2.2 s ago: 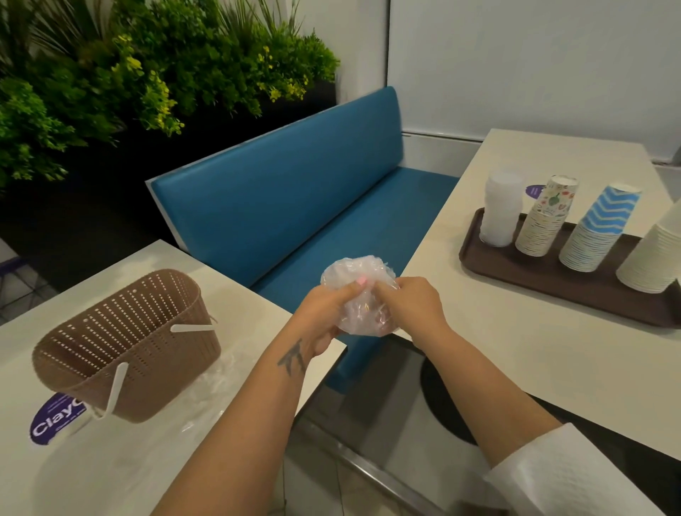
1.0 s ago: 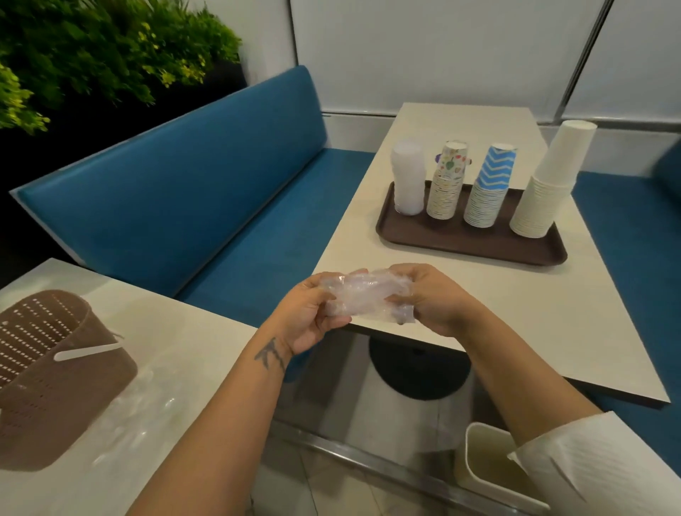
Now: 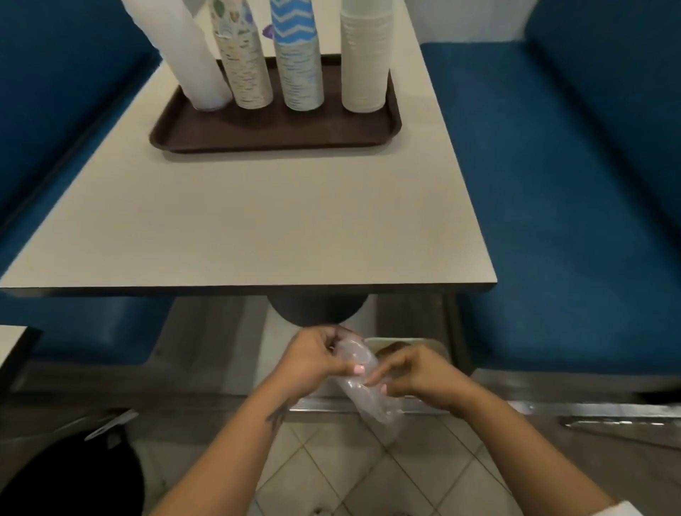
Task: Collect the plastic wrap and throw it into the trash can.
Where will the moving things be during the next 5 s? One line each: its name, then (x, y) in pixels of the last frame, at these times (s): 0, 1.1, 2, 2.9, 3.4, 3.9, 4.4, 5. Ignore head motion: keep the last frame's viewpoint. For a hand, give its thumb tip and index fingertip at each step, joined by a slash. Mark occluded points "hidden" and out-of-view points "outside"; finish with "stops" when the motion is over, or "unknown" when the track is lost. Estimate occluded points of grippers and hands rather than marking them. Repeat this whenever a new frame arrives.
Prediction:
left hand: (365, 373)/(361, 344) (374, 397)/(373, 344) (346, 310)/(349, 302) outside outside outside outside outside
right hand: (380, 392)/(364, 383) (405, 377)/(408, 376) (361, 327)/(361, 310) outside outside outside outside outside

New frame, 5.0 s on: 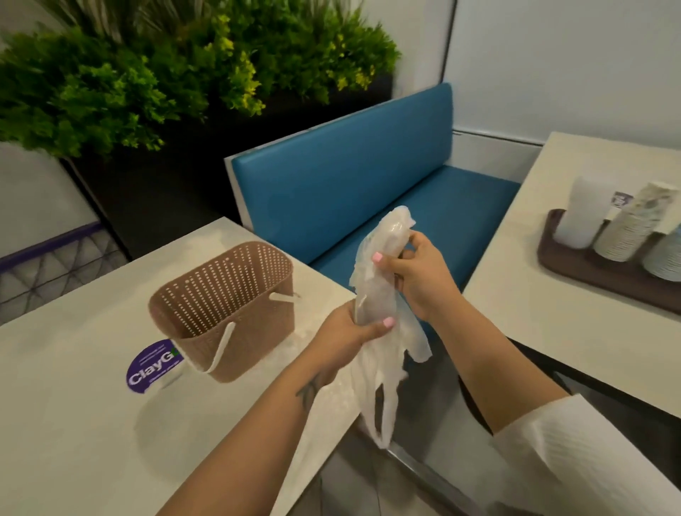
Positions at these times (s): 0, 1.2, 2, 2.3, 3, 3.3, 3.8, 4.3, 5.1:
clear plastic wrap: (383, 303) (545, 319) outside outside outside outside outside hidden hidden
left hand: (398, 313)/(389, 304) (488, 260)/(503, 281) (670, 500)/(635, 466) (678, 513)/(658, 491) outside/(596, 494) outside/(594, 498) (589, 482)/(590, 472) (596, 447)/(590, 434) (426, 393)/(413, 363)
right hand: (373, 257)/(387, 234) (511, 302)/(498, 295) outside outside outside outside outside (606, 463)/(599, 470) (484, 413)/(488, 420)

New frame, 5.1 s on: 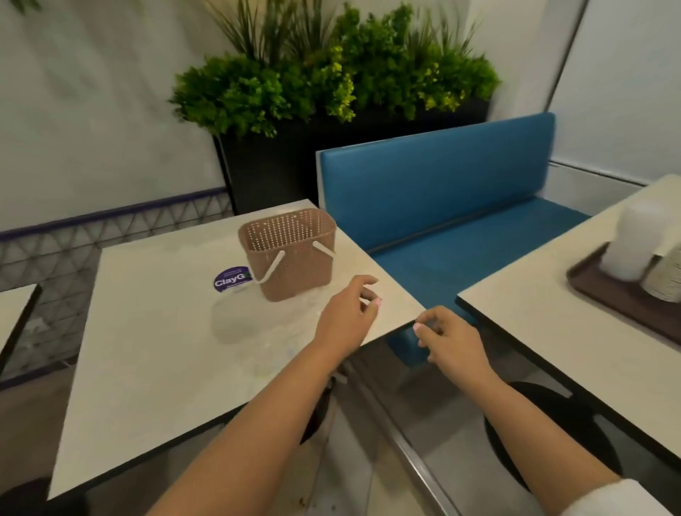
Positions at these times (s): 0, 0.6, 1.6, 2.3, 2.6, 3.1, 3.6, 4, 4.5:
clear plastic wrap: (289, 340) (289, 340) (327, 252) (360, 269) (371, 266) (391, 260) (405, 257) (444, 311) (623, 486)
left hand: (377, 297)/(377, 279) (313, 315)/(309, 305) (308, 248)/(321, 252) (363, 242)/(365, 250) (377, 242)/(381, 254) (385, 253)/(393, 237) (401, 263)/(409, 253) (427, 307)/(442, 296) (620, 475)/(624, 447)
right hand: (416, 323)/(416, 327) (342, 311)/(346, 307) (322, 215)/(330, 227) (356, 278)/(347, 262) (375, 242)/(355, 253) (382, 241)/(384, 223) (400, 242)/(415, 227) (447, 297)/(435, 286) (646, 487)/(631, 460)

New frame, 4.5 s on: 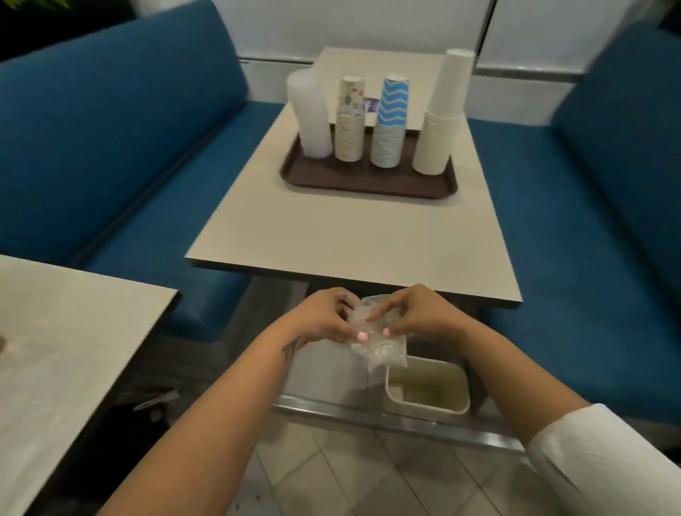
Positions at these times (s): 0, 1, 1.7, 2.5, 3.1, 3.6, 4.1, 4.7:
clear plastic wrap: (378, 335) (399, 380) (404, 402) hidden hidden hidden hidden hidden
clear plastic wrap with label: (32, 394) (32, 394) (32, 394) (32, 394) (32, 394) (32, 394) (7, 422) (71, 290)
left hand: (368, 340)/(364, 312) (396, 394)/(399, 354) (396, 369)/(397, 351) (332, 316)/(330, 305) (51, 344)/(35, 316) outside outside (47, 310)/outside
right hand: (383, 335)/(368, 324) (407, 384)/(407, 379) (401, 392)/(401, 386) (330, 338)/(327, 332) (111, 345)/(111, 332) (40, 354)/(70, 333) (39, 365)/(59, 366) (103, 241)/(89, 215)

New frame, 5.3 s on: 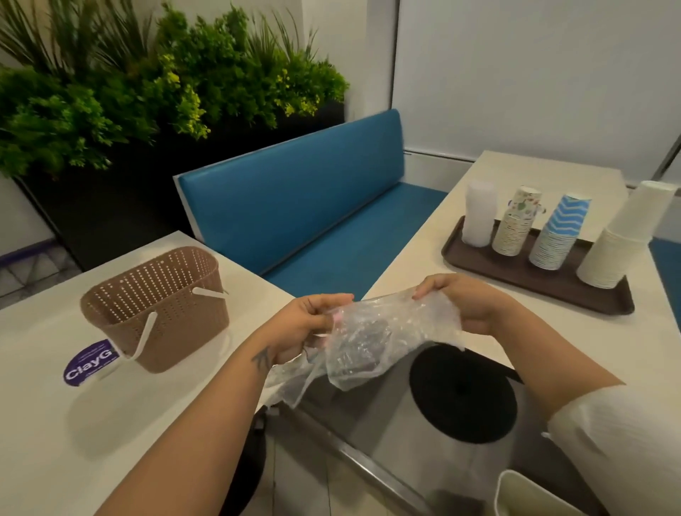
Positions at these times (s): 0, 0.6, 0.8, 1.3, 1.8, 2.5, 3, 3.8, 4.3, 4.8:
clear plastic wrap with label: (378, 335) (364, 299) (372, 277) (389, 283) (388, 291) (456, 290) (545, 347) (645, 512) outside hidden
left hand: (335, 328)/(356, 310) (377, 288)/(381, 288) (383, 267)/(383, 269) (381, 259)/(396, 271) (393, 286)/(397, 283) (448, 297)/(437, 289) (525, 359)/(526, 328) (634, 515)/(614, 500) outside outside
right hand: (420, 310)/(417, 305) (423, 224)/(399, 234) (382, 266)/(377, 274) (417, 276)/(397, 264) (420, 276)/(411, 258) (473, 290)/(512, 287) (547, 366)/(556, 326) outside outside outside

